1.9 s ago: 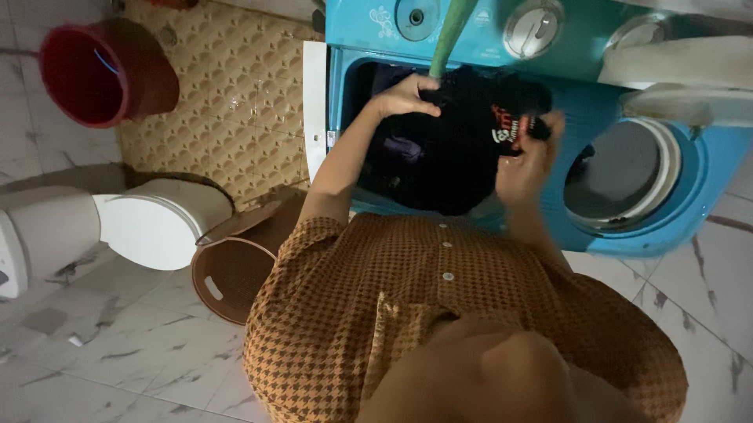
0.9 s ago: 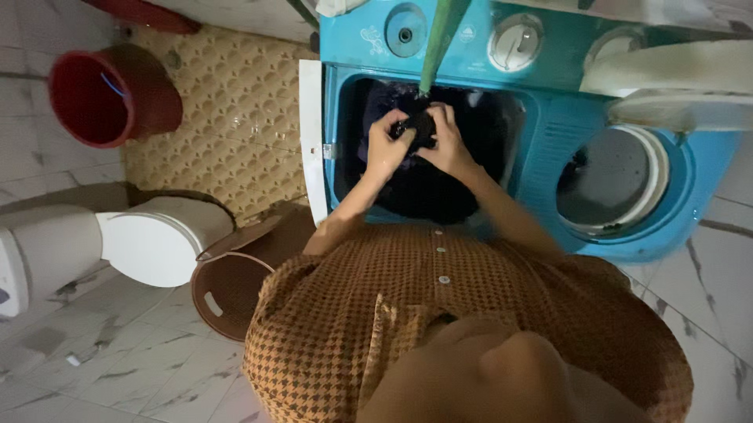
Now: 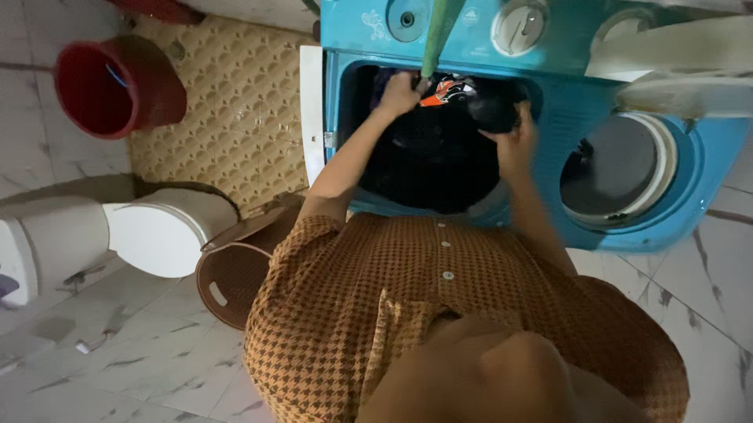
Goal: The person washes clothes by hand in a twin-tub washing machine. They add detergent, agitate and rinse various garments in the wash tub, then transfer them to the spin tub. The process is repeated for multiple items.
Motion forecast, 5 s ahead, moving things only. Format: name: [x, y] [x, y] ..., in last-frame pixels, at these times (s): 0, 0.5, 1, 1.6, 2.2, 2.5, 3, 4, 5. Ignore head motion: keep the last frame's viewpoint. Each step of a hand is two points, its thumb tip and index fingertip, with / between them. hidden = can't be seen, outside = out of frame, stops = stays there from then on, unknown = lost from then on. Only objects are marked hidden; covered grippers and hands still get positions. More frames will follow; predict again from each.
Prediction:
black shirt with orange and white print: [449, 110] [442, 124] [406, 111] [439, 130] [426, 125] [424, 130] [418, 145] [431, 144] [444, 151]
left hand: [431, 82]/[417, 80] [410, 92]/[411, 96] [379, 112]/[376, 113] [400, 85]/[428, 88] [419, 104]/[427, 104] [413, 109]/[419, 108] [413, 134]/[416, 129] [433, 153]/[436, 130] [440, 137]/[432, 133]
right hand: [496, 119]/[505, 101] [485, 145]/[474, 118] [418, 93]/[418, 80] [454, 133]/[457, 118] [429, 132]/[447, 89] [424, 142]/[429, 136] [452, 127]/[425, 133] [438, 115]/[464, 94] [436, 107]/[445, 105]

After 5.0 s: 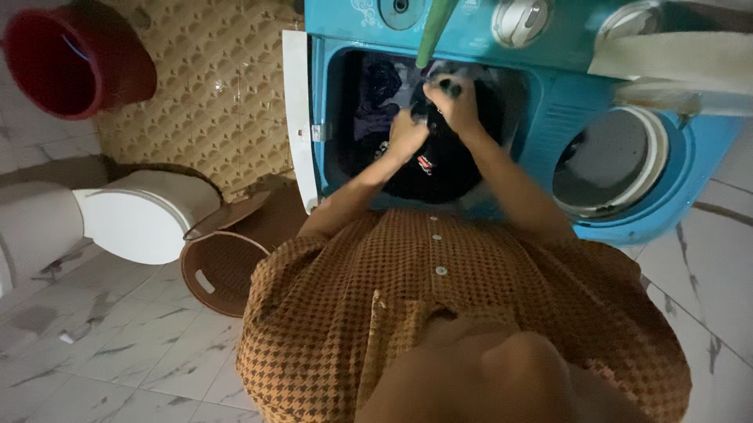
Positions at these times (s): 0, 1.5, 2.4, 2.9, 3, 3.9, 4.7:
black shirt with orange and white print: [435, 139] [440, 176] [603, 165] [602, 139] stops
left hand: [430, 121]/[422, 117] [432, 212]/[427, 169] [546, 182]/[558, 120] [502, 177]/[523, 142] [486, 176]/[503, 142] [402, 131]/[396, 105] [424, 87]/[426, 71]
right hand: [426, 89]/[435, 88] [453, 126]/[437, 125] [574, 182]/[593, 154] [527, 169]/[548, 143] [523, 168]/[539, 142] [409, 100]/[407, 97] [460, 63]/[468, 58]

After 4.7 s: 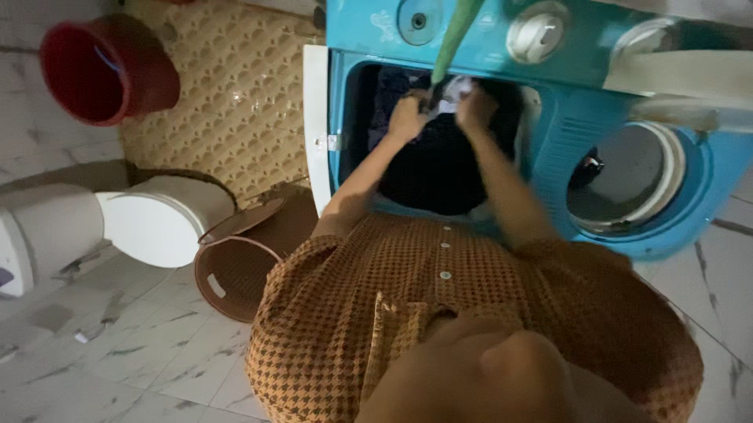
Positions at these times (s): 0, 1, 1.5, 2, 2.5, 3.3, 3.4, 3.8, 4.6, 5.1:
white garment: [448, 95] [408, 105] [421, 111] [426, 104] [415, 106] [448, 133] [451, 124] [428, 117] [427, 106] [440, 114]
left hand: [427, 109]/[429, 94] [375, 93]/[385, 95] [395, 85]/[401, 85] [416, 84]/[421, 78] [378, 109]/[376, 105] [421, 75]/[442, 83] [415, 89]/[434, 101] [425, 114]/[441, 108] [445, 118]/[435, 109] [436, 106]/[452, 126]
right hand: [462, 87]/[470, 82] [420, 110]/[429, 87] [428, 130]/[440, 102] [433, 113]/[442, 100] [461, 77]/[464, 67] [470, 140]/[477, 130] [480, 115]/[485, 102] [446, 87]/[424, 82] [414, 81]/[421, 74] [462, 79]/[429, 76]

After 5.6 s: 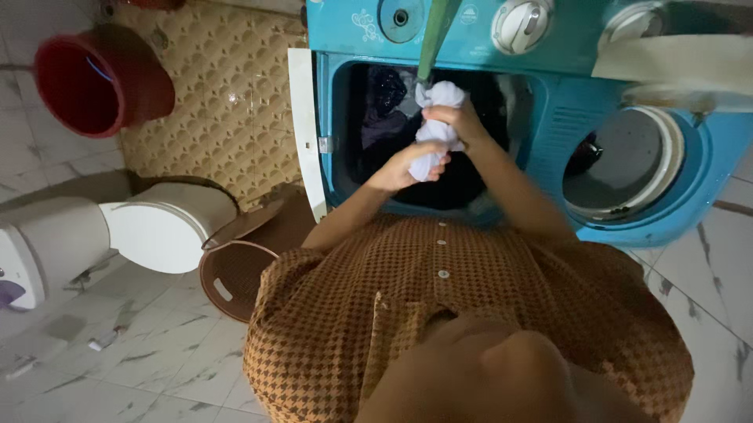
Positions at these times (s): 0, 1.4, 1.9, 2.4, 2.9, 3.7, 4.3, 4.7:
white garment: [435, 129] [561, 291] [586, 218] [584, 194] [571, 156] stops
navy garment with yellow detail: [387, 89] [387, 89] [387, 89] [387, 89] [387, 89] [387, 89] [374, 75] [389, 81]
left hand: [437, 147]/[447, 150] [500, 272]/[527, 219] [524, 186]/[523, 143] [517, 203]/[517, 158] [480, 198]/[473, 156] [391, 139]/[379, 114] [393, 121]/[377, 97] [397, 119]/[377, 97]
right hand: [431, 112]/[431, 105] [549, 246]/[590, 223] [586, 224]/[602, 217] [554, 200]/[579, 184] [481, 197]/[506, 170] [413, 77]/[410, 69] [390, 99]/[395, 80] [427, 71]/[415, 73]

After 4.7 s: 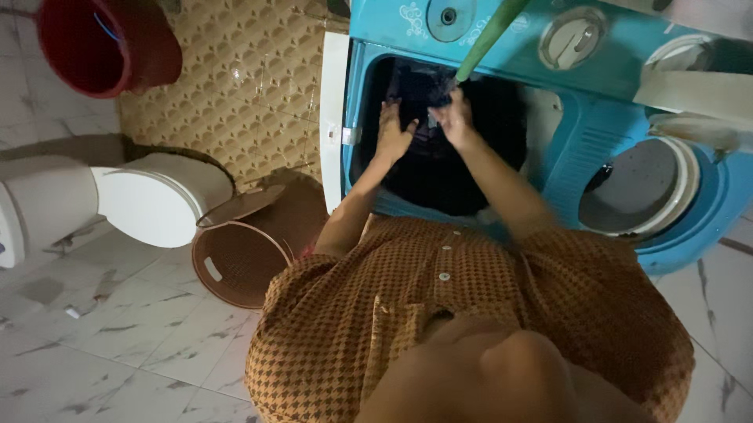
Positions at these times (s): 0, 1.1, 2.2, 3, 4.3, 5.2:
navy garment with yellow detail: [428, 92] [499, 173] [466, 135] [445, 131] [437, 136] [446, 120]
left hand: [416, 122]/[398, 98] [461, 112]/[454, 124] [442, 117]/[445, 84] [436, 90]/[413, 67] [431, 111]/[425, 104] [417, 130]/[398, 91]
right hand: [454, 77]/[441, 78] [518, 175]/[513, 159] [456, 141]/[468, 102] [424, 130]/[429, 107] [438, 157]/[430, 150] [451, 107]/[462, 83]

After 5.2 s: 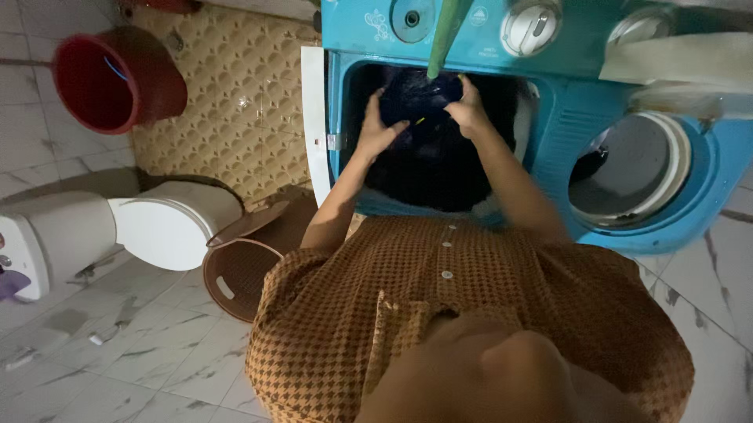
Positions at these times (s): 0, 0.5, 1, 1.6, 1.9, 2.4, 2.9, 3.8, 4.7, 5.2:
navy garment with yellow detail: [420, 100] [444, 111] [443, 117] [429, 125] [426, 128] [445, 133] [430, 127] [441, 171] [412, 130] [431, 140]
left hand: [405, 122]/[383, 86] [408, 97]/[422, 105] [420, 90]/[434, 93] [423, 102]/[426, 102] [427, 108]/[433, 109] [423, 110]/[455, 109] [451, 124]/[445, 107] [433, 151]/[443, 168] [424, 127]/[404, 114] [430, 160]/[426, 133]
right hand: [437, 98]/[447, 74] [450, 117]/[460, 106] [445, 124]/[458, 105] [431, 145]/[438, 125] [425, 164]/[426, 155] [465, 94]/[440, 94] [416, 85]/[431, 68] [450, 129]/[457, 122] [425, 185]/[459, 142] [428, 183]/[428, 155]

